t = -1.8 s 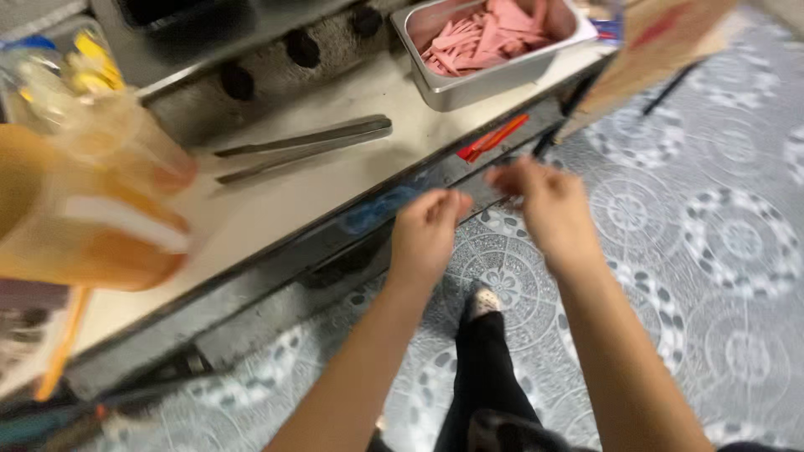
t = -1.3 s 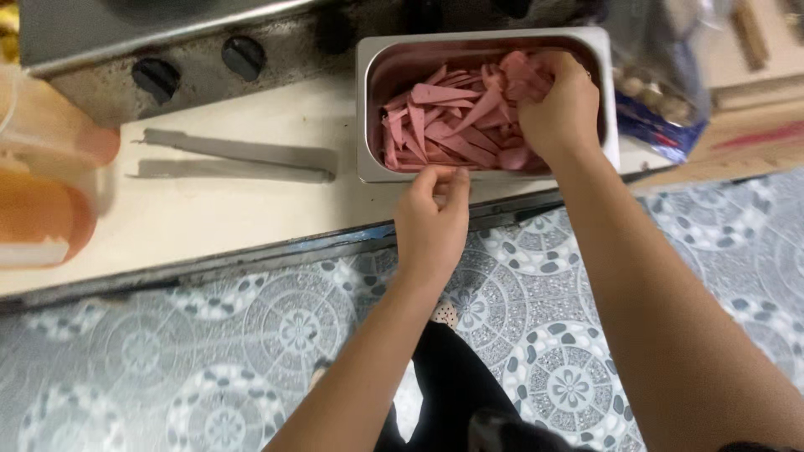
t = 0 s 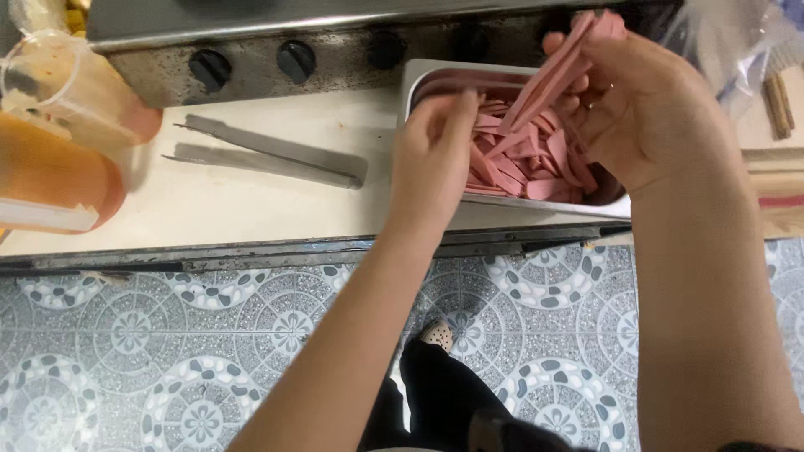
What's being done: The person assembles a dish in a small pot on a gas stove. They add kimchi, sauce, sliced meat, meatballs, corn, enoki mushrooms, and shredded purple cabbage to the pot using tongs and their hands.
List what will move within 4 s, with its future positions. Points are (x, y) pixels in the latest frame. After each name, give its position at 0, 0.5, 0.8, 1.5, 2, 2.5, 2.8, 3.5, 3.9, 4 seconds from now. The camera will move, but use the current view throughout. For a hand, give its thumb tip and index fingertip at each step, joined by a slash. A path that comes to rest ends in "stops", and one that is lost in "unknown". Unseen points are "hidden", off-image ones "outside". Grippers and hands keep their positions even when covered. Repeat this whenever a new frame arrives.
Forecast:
bunch of pink meat slices: (559, 69) outside outside outside outside stops
left hand: (471, 93)/(483, 114) outside outside outside outside outside (458, 114)/(492, 128) (476, 151)/(467, 154) (479, 147)/(473, 154) (472, 138)/(468, 144)
right hand: (594, 35)/(578, 31) outside outside outside outside outside/(775, 6) (640, 143)/(638, 141) (548, 132)/(558, 110) (565, 118)/(574, 108) (569, 113)/(578, 106)

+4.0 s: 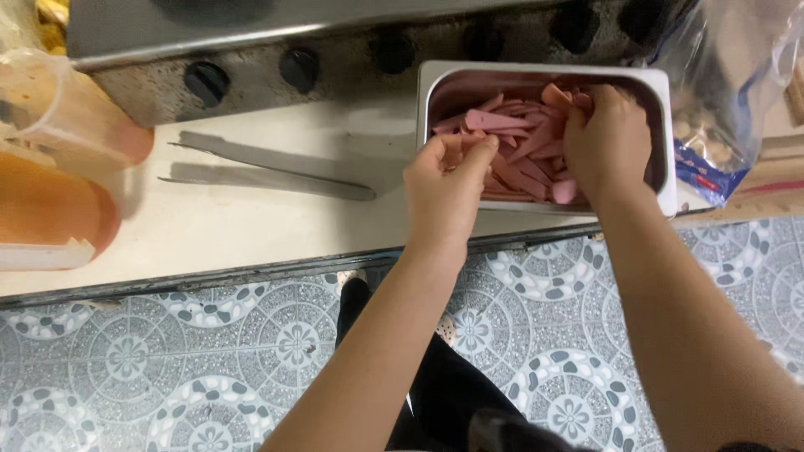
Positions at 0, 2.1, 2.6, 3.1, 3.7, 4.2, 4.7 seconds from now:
bunch of pink meat slices: (564, 98) hidden outside hidden hidden hidden hidden
pink meat slice: hidden hidden hidden hidden (503, 114) (423, 5) outside
right hand: (577, 108)/(585, 101) outside outside (484, 42)/(489, 47) (512, 126)/(520, 117) (436, 25)/(432, 26) outside

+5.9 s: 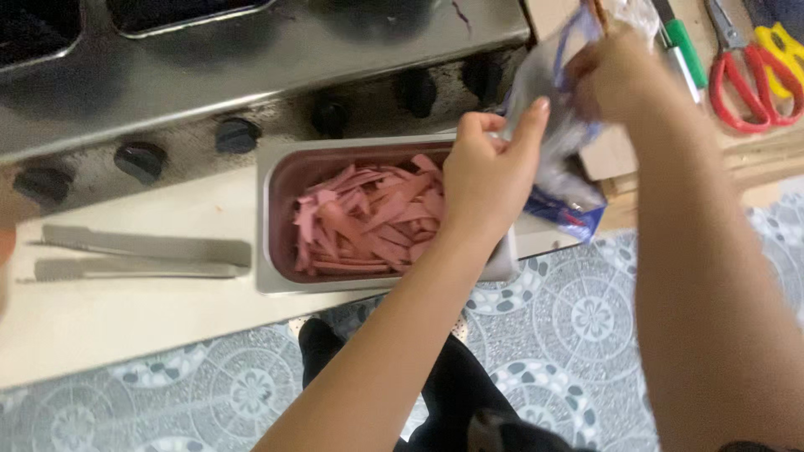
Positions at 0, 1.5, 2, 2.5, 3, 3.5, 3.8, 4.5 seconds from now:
clear and blue plastic meatball bag: (562, 138) (535, 176) (552, 177) (552, 177) (552, 177) (552, 177) (552, 177) (550, 170)
handful of beige meatballs: hidden hidden (504, 39) outside outside outside stops
left hand: (546, 111)/(504, 131) (498, 89)/(494, 113) (435, 55)/(431, 74) outside outside (89, 27)/(119, 45) (404, 90)/(433, 123) (538, 141)/(502, 123)
right hand: (585, 103)/(585, 82) (534, 162)/(516, 148) (523, 22)/(504, 21) outside outside outside (640, 32)/(583, 63) (511, 181)/(517, 176)

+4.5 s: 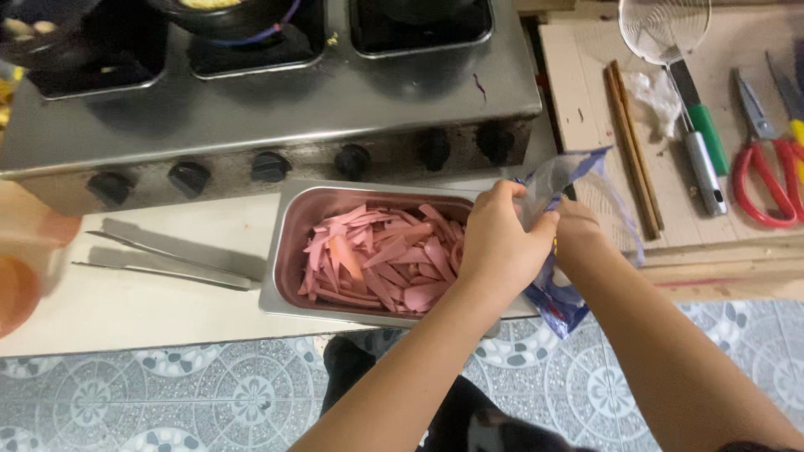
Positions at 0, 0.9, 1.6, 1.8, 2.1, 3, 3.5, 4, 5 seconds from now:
clear and blue plastic meatball bag: (572, 239) (581, 251) hidden hidden hidden (542, 229) (579, 233) (566, 245) (545, 267)
beige meatball: hidden hidden (125, 13) outside (103, 18) hidden hidden hidden hidden
left hand: (553, 214)/(520, 190) (542, 209)/(521, 192) (154, 107)/(173, 119) (81, 87)/(99, 99) (101, 80)/(123, 93) (514, 208)/(479, 185) (540, 225)/(527, 202) (517, 218)/(513, 203) (559, 198)/(549, 202)
right hand: (535, 240)/(542, 235) (559, 223)/(561, 220) (130, 29)/(124, 4) outside (100, 15)/(92, 3) (669, 191)/(649, 203) (546, 238)/(547, 236) (521, 228)/(523, 225) (533, 202)/(527, 193)

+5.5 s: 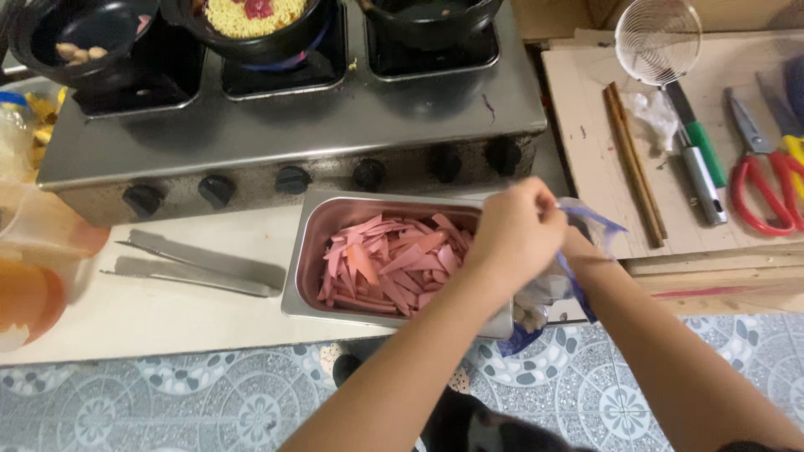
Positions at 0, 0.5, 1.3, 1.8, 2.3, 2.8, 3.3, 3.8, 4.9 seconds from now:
clear and blue plastic meatball bag: (553, 282) (562, 240) hidden hidden hidden (498, 226) (578, 221) (569, 243) (552, 242)
couple of beige meatballs: hidden hidden (76, 25) (127, 44) (109, 27) stops
left hand: (554, 209)/(548, 209) (546, 160)/(525, 154) (120, 81)/(137, 91) (66, 89)/(76, 93) (93, 95)/(106, 101) (439, 191)/(432, 193) (578, 223)/(546, 196) (551, 186)/(539, 198) (540, 182)/(518, 185)
right hand: (526, 234)/(521, 224) (607, 144)/(593, 140) (121, 6)/outside (159, 35)/(167, 25) unknown

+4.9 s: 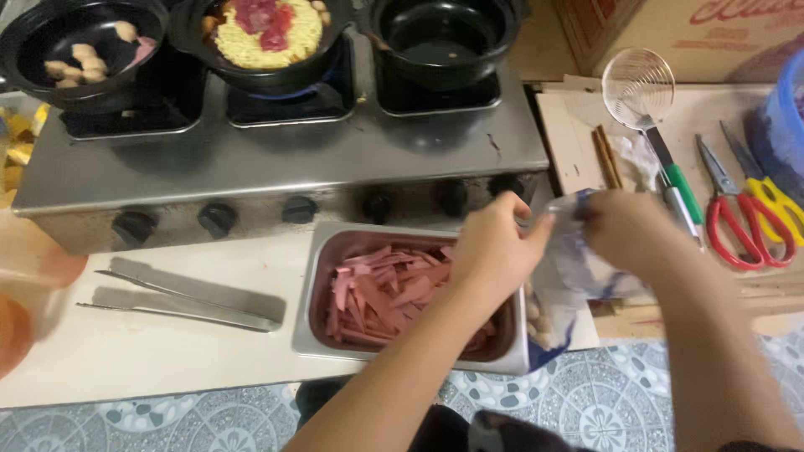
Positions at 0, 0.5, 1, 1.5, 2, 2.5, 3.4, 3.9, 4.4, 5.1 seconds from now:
beige meatball: hidden (257, 102) (167, 29) hidden hidden hidden hidden hidden hidden hidden
clear enoki packet with blue top: outside outside outside outside (60, 170) (120, 182) (55, 159) (70, 162) (96, 168) (91, 174)
bunch of white enoki mushrooms: hidden hidden hidden hidden hidden hidden (37, 121) (10, 75) (201, 26) (126, 39)
left hand: (547, 218)/(523, 219) (206, 106)/(215, 125) (106, 127)/(119, 140) (70, 186)/(108, 195) outside (85, 174)/(87, 174) (22, 127)/(36, 119) (41, 134)/(41, 127) (74, 137)/(60, 125) (73, 149)/(58, 135)
right hand: (587, 224)/(583, 217) (247, 116)/(257, 104) (173, 33)/(172, 24) (79, 106)/(75, 107) (4, 110)/outside (98, 138)/(126, 153) (39, 131)/(50, 127) (1, 54)/(13, 61) outside/(216, 2) (109, 21)/(115, 12)

